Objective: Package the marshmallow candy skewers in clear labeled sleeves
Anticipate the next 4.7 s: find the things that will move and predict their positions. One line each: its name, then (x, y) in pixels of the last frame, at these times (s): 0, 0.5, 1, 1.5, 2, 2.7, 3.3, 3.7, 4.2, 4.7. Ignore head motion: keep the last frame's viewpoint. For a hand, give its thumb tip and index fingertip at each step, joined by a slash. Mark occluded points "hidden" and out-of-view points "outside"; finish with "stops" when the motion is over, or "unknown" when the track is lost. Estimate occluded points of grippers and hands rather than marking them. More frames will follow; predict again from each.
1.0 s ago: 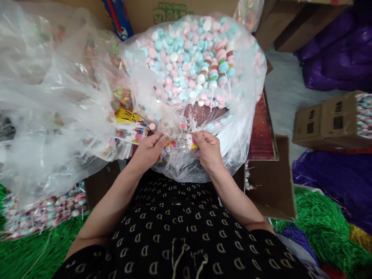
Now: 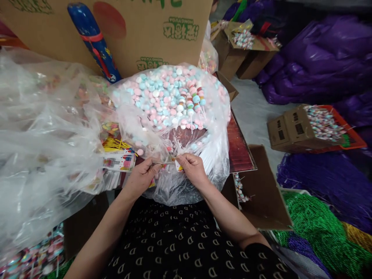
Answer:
clear labeled sleeve: (166, 164) (164, 162) (152, 158) (143, 153) (140, 154) (153, 157) (168, 160) (169, 160) (173, 167) (170, 175)
marshmallow candy skewer: (194, 94) (194, 94) (194, 96) (194, 99) (185, 133) (176, 150) (166, 165) (165, 168) (164, 172) (161, 173)
left hand: (161, 164)/(161, 169) (162, 165)/(160, 170) (143, 155)/(143, 167) (134, 152)/(134, 167) (130, 153)/(132, 170) (154, 165)/(151, 154) (156, 158)/(162, 153) (160, 165)/(163, 154) (160, 167)/(165, 161) (157, 155)/(163, 157)
right hand: (174, 156)/(181, 167) (171, 155)/(170, 157) (200, 109)/(199, 108) (203, 110)/(199, 112) (202, 144)/(199, 143) (196, 159)/(192, 158) (182, 175)/(176, 175) (178, 179)/(173, 179) (174, 183)/(167, 186) (167, 183)/(163, 189)

